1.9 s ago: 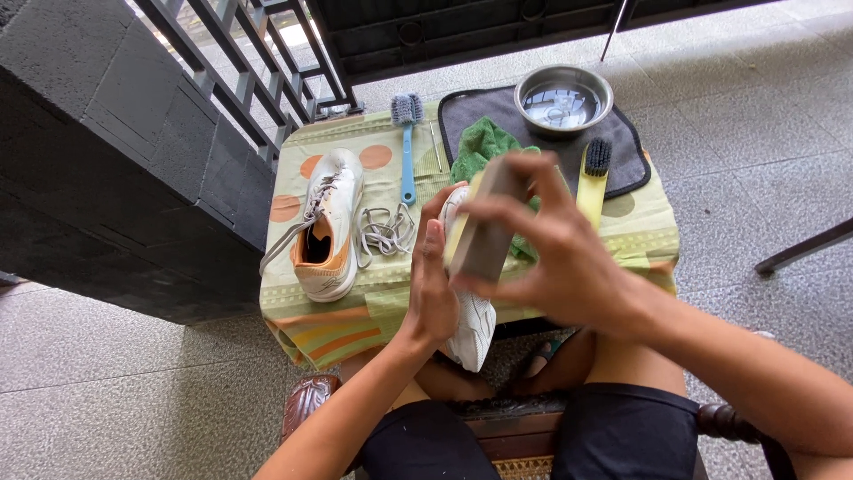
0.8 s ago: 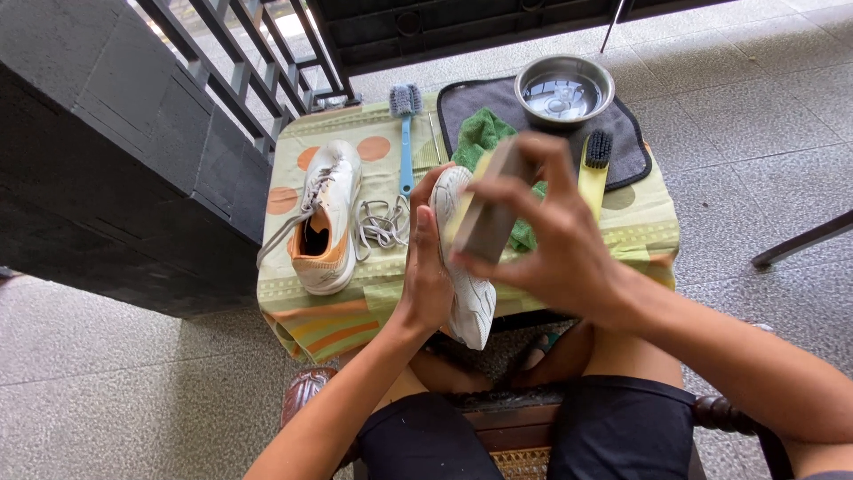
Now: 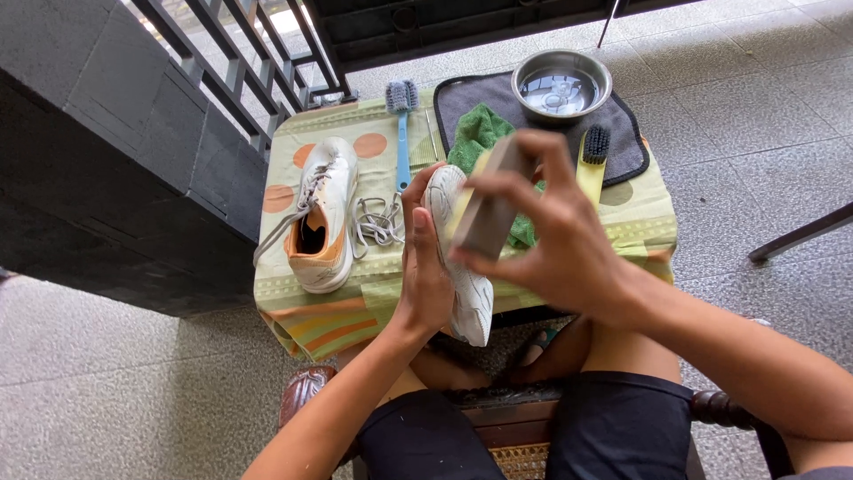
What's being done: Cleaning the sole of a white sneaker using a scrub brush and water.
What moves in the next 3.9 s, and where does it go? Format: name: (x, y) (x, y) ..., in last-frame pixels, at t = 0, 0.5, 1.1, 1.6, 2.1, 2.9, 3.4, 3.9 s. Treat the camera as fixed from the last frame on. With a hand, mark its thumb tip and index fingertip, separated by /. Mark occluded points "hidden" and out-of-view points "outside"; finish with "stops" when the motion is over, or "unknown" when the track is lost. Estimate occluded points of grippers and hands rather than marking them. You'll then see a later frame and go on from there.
white sneaker without laces: (460, 256) (450, 251) (463, 260) (457, 256) (462, 262) (460, 261) (449, 253) (441, 246)
wooden block scrub brush with yellow bristles: (489, 201) (476, 227) (485, 192) (484, 207) (490, 200) (487, 205) (476, 229) (465, 251)
left hand: (418, 214)/(444, 173) (407, 211)/(433, 171) (414, 213)/(441, 172) (419, 210)/(443, 175) (430, 216)/(451, 178) (421, 217)/(447, 176) (409, 211)/(432, 172) (404, 210)/(427, 178)
right hand: (462, 260)/(472, 187) (451, 291)/(454, 214) (456, 249)/(467, 175) (456, 267)/(465, 194) (464, 263)/(471, 185) (459, 264)/(468, 190) (451, 291)/(457, 217) (436, 316)/(442, 243)

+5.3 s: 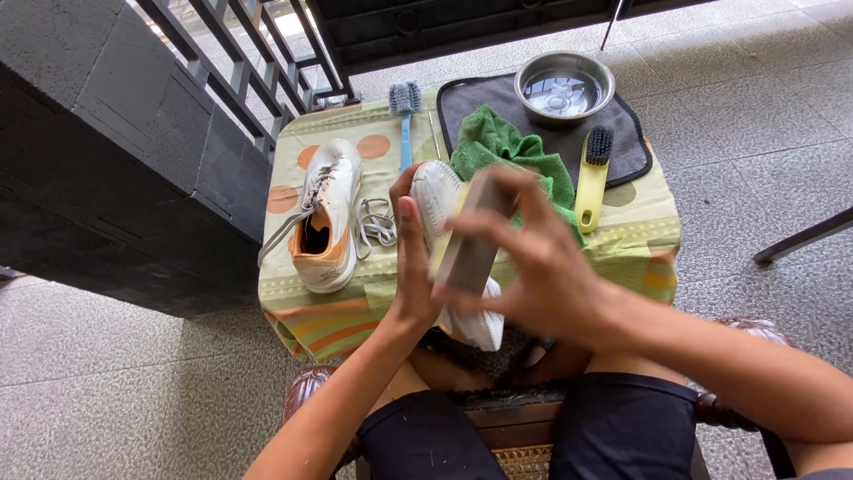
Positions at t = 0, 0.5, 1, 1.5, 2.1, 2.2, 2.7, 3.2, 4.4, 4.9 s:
white sneaker without laces: (446, 248) (459, 262) (448, 251) (448, 258) (439, 249) (440, 245) (432, 245) (440, 254) (422, 239) (445, 250)
wooden block scrub brush with yellow bristles: (472, 237) (484, 223) (471, 250) (478, 228) (467, 253) (460, 265) (457, 275) (478, 216) (463, 257) (536, 147)
left hand: (402, 203)/(424, 171) (426, 212)/(447, 179) (415, 204)/(441, 174) (405, 209)/(431, 175) (381, 207)/(447, 188) (385, 208)/(441, 185) (377, 208)/(410, 170) (364, 205)/(406, 164) (352, 204)/(425, 175) (359, 203)/(400, 163)
right hand: (437, 297)/(449, 228) (459, 289)/(460, 212) (440, 312)/(443, 245) (451, 286)/(461, 217) (439, 309)/(451, 241) (434, 326)/(436, 259) (429, 341)/(430, 274) (446, 265)/(462, 203) (434, 310)/(442, 248) (558, 134)/(519, 126)

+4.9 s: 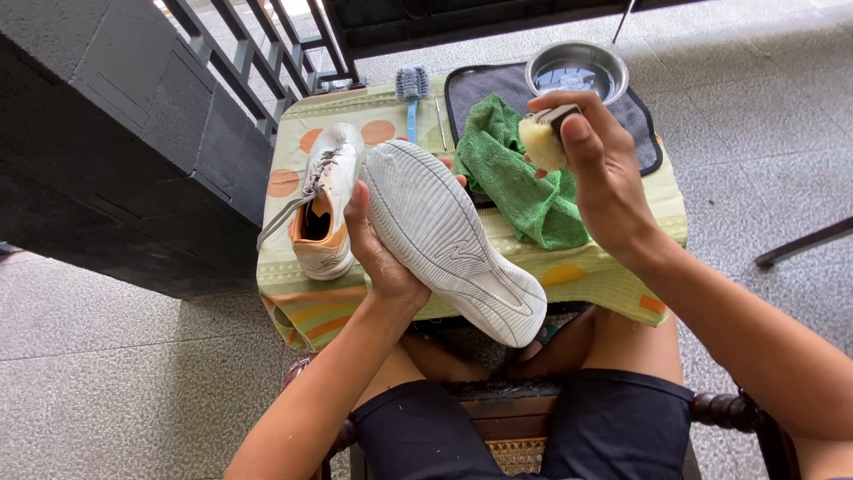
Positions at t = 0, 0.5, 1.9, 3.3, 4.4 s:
white sneaker without laces: (448, 240) (436, 232) (413, 218) (421, 222) (456, 246)
wooden block scrub brush with yellow bristles: (548, 136) (474, 227) (476, 198) (473, 204) (570, 66)
left hand: (361, 188)/(405, 149) (359, 186)/(410, 152) (344, 201)/(378, 156) (344, 190)/(388, 146) (388, 167)/(462, 158)
right hand: (573, 123)/(530, 114) (446, 281)/(470, 200) (444, 242)/(477, 169) (447, 254)/(470, 172) (540, 75)/(573, 46)

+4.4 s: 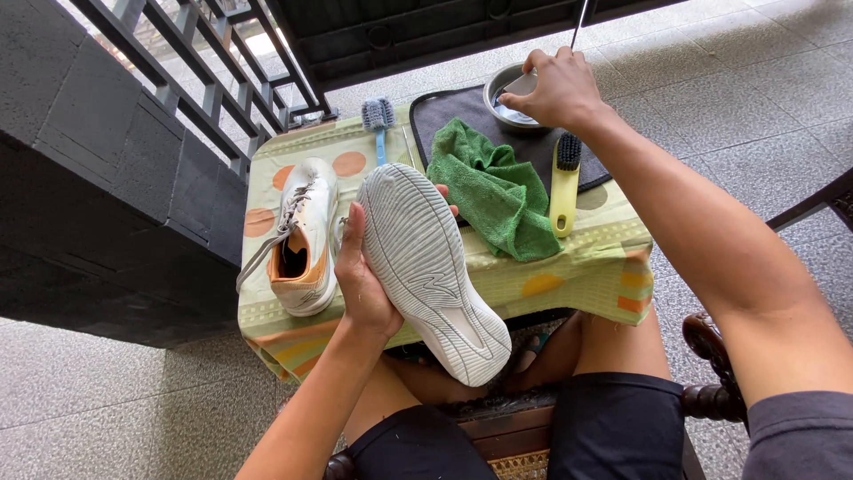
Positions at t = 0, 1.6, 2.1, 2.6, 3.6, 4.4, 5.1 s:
white sneaker without laces: (429, 272) (416, 256) (419, 263) (409, 257) (383, 261) (405, 272) (407, 271)
wooden block scrub brush with yellow bristles: (525, 88) hidden (548, 41) (566, 46) (429, 249) (452, 238) (452, 228)
left hand: (355, 204)/(427, 187) (345, 203)/(388, 169) (337, 208)/(410, 186) (334, 222)/(384, 183) (306, 250)/(346, 211) (326, 251)/(368, 213) (329, 253)/(359, 215)

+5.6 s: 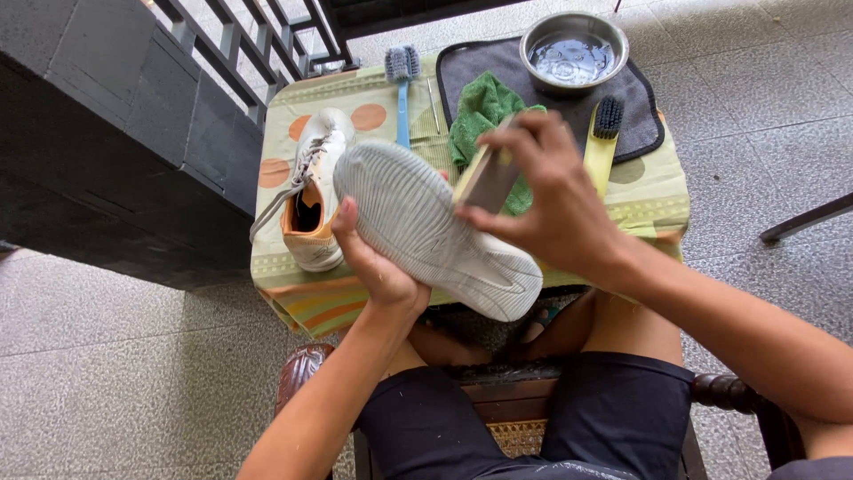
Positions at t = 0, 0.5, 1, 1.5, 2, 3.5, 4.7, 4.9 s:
white sneaker without laces: (429, 229) (424, 213) (418, 213) (403, 207) (418, 217) (415, 213) (406, 209) (431, 227)
wooden block scrub brush with yellow bristles: (489, 173) (481, 180) (466, 183) (445, 239) (470, 193) (449, 245) (446, 228) (469, 175)
left hand: (348, 202)/(393, 162) (348, 181)/(396, 148) (350, 187)/(388, 155) (346, 185)/(388, 150) (346, 198)/(365, 171) (354, 195)/(377, 172) (351, 188)/(384, 159) (360, 189)/(385, 169)
right hand: (459, 229)/(478, 151) (457, 225)/(474, 146) (444, 228)/(462, 150) (438, 278)/(439, 197) (441, 246)/(467, 171) (437, 283)/(449, 207) (429, 288)/(434, 197) (436, 252)/(452, 161)

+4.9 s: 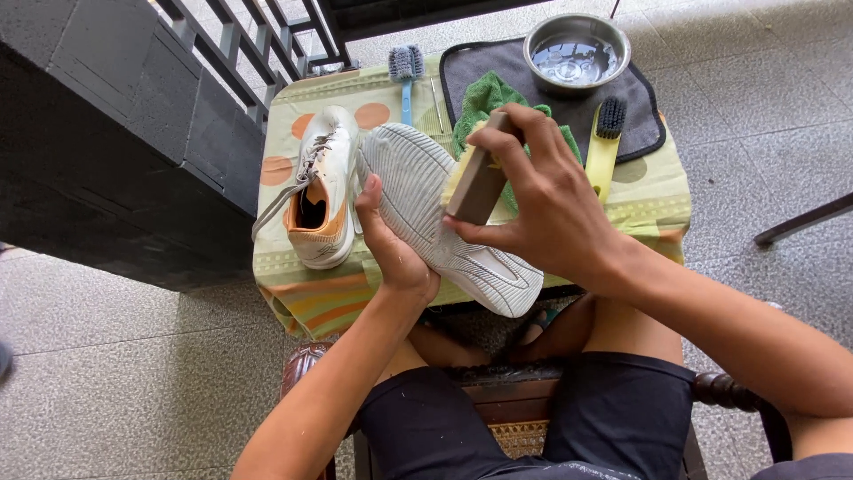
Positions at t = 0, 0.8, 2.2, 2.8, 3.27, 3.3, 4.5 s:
white sneaker without laces: (440, 224) (445, 224) (469, 255) (458, 259) (468, 268) (468, 265) (478, 261)
wooden block scrub brush with yellow bristles: (481, 171) (455, 249) (480, 193) (469, 222) (479, 195) (486, 176) (492, 179)
left hand: (370, 184)/(394, 166) (396, 182)/(444, 173) (420, 168)/(472, 164) (439, 167)/(494, 178) (450, 176)/(500, 177) stops
right hand: (446, 248)/(465, 156) (449, 288)/(445, 196) (464, 266)/(459, 176) (452, 282)/(449, 191) (461, 265)/(458, 170) (464, 248)/(470, 155) (470, 233)/(479, 141)

